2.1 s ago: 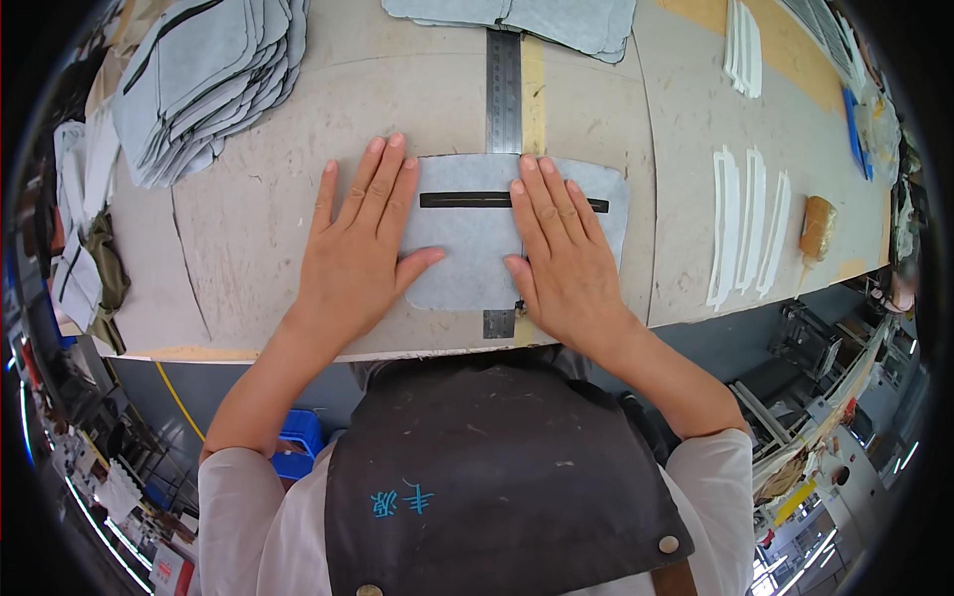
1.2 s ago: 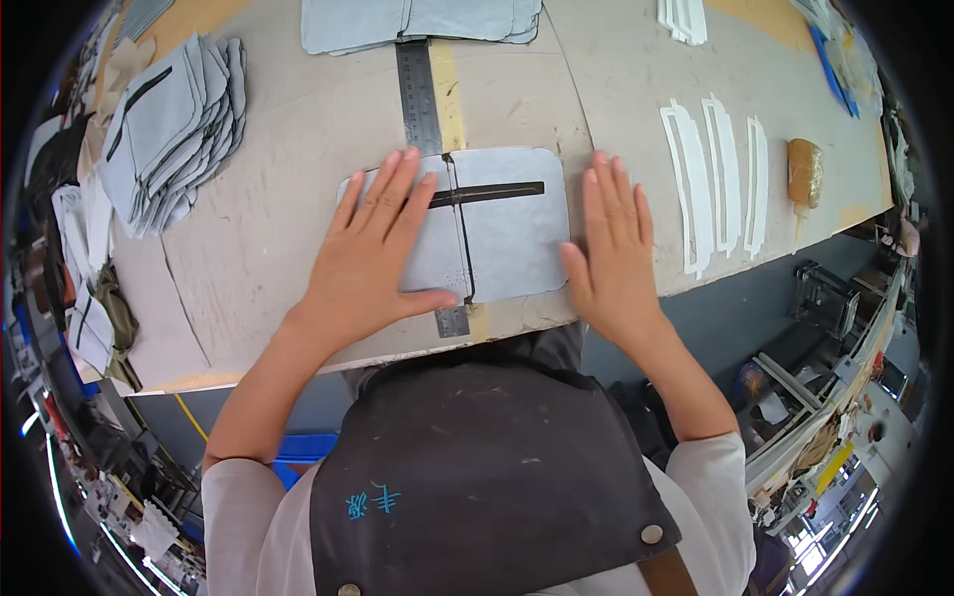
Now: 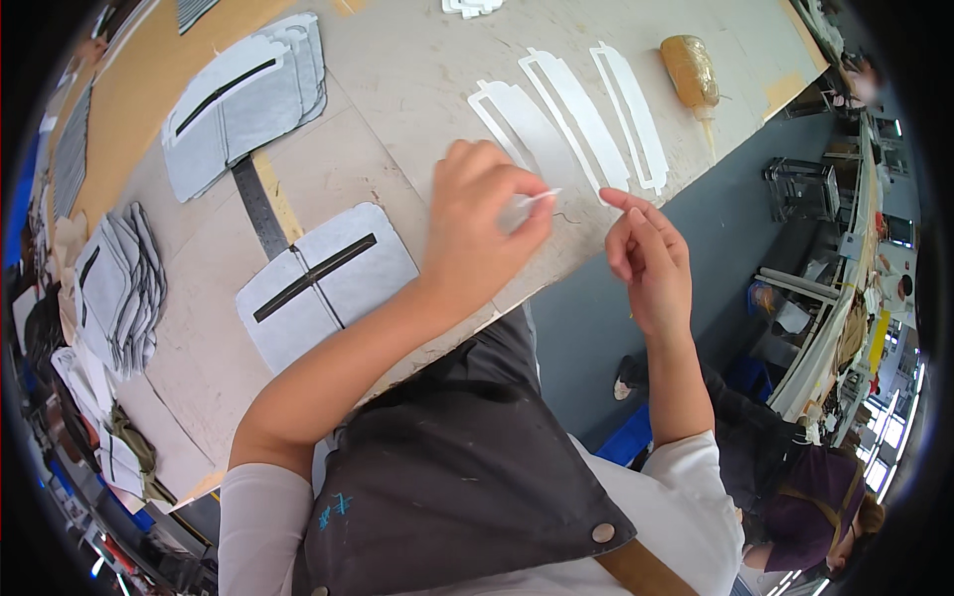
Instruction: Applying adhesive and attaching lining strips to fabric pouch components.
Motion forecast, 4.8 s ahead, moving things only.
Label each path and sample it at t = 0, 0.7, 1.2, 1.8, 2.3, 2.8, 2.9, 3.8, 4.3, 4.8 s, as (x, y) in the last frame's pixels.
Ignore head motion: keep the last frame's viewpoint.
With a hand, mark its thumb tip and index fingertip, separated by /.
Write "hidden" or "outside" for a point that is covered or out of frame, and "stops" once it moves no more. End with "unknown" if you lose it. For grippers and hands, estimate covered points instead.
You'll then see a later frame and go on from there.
white slotted lining strip: (534, 134) (311, 270) (309, 269) (319, 260) (321, 256) (321, 258) (321, 257) (318, 258) stops
left hand: (540, 208)/(530, 196) (254, 314)/(249, 322) (260, 307)/(258, 313) (269, 301)/(260, 310) (270, 298)/(262, 307) (269, 299)/(262, 308) (270, 299)/(263, 308) (272, 301)/(262, 317) (265, 305)/(256, 317) (264, 306)/(256, 316)
right hand: (625, 214)/(600, 192) (407, 222)/(410, 214) (394, 220)/(399, 216) (399, 202)/(412, 203) (398, 197)/(412, 197) (398, 197)/(413, 198) (398, 196)/(413, 199) (401, 199)/(413, 200) (409, 208)/(420, 205) (406, 211)/(418, 211)

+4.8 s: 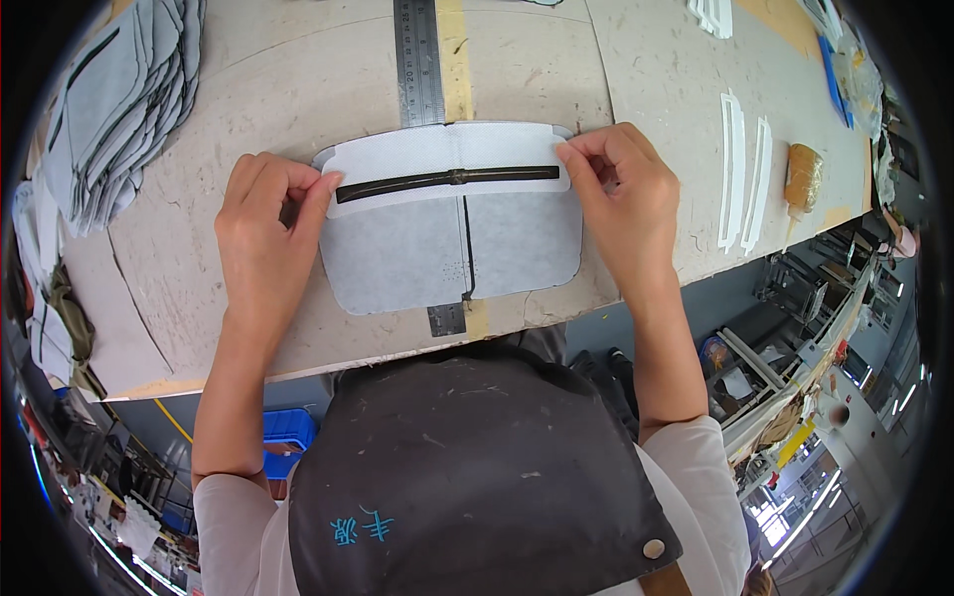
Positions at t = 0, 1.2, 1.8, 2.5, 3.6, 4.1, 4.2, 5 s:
left hand: (326, 177)/(310, 187) (317, 190)/(311, 182) (303, 208)/(306, 179) (303, 210)/(307, 181) (316, 203)/(315, 173) (336, 246)/(335, 224) (339, 250)/(342, 224) (354, 270)/(351, 223)
right hand: (565, 151)/(578, 158) (568, 159)/(579, 157) (569, 161)/(578, 156) (570, 173)/(576, 157) (589, 208)/(574, 162) (572, 190)/(559, 150) (519, 175)/(500, 139) (360, 162)/(361, 153)

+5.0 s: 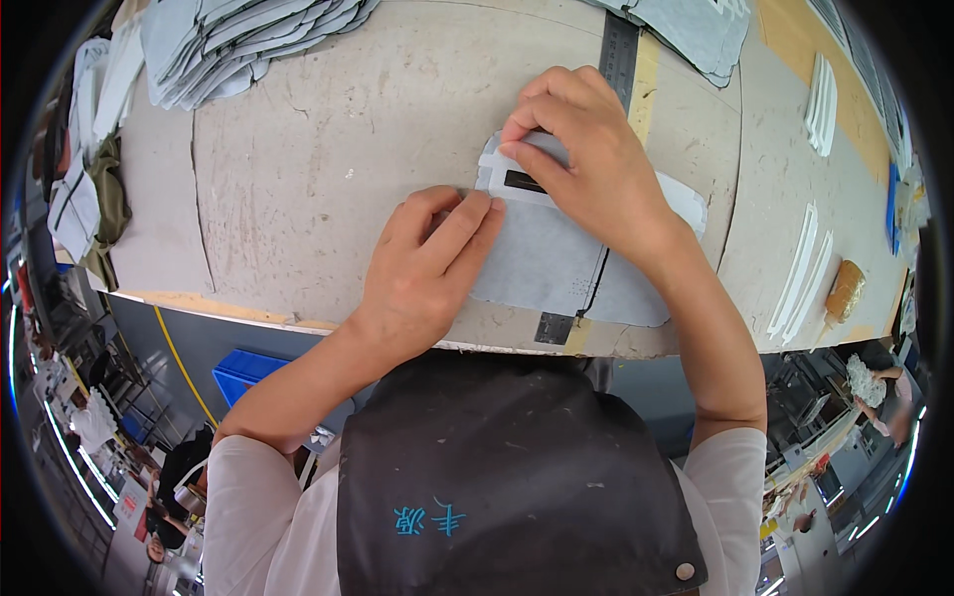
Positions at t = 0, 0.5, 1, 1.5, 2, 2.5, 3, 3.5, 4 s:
left hand: (466, 249)/(487, 204) (466, 240)/(486, 205) (466, 243)/(489, 207) (539, 269)/(583, 243) (607, 293)/(651, 266) (606, 294)/(644, 267) (610, 297)/(646, 267) (610, 298)/(648, 267) (547, 282)/(584, 257)
right hand: (516, 151)/(524, 144) (519, 152)/(522, 143) (576, 134)/(576, 117) (698, 220)/(701, 203) (678, 210)/(687, 208) (678, 206)/(688, 208) (680, 207)/(689, 205) (673, 240)/(687, 220) (674, 269)/(681, 234)

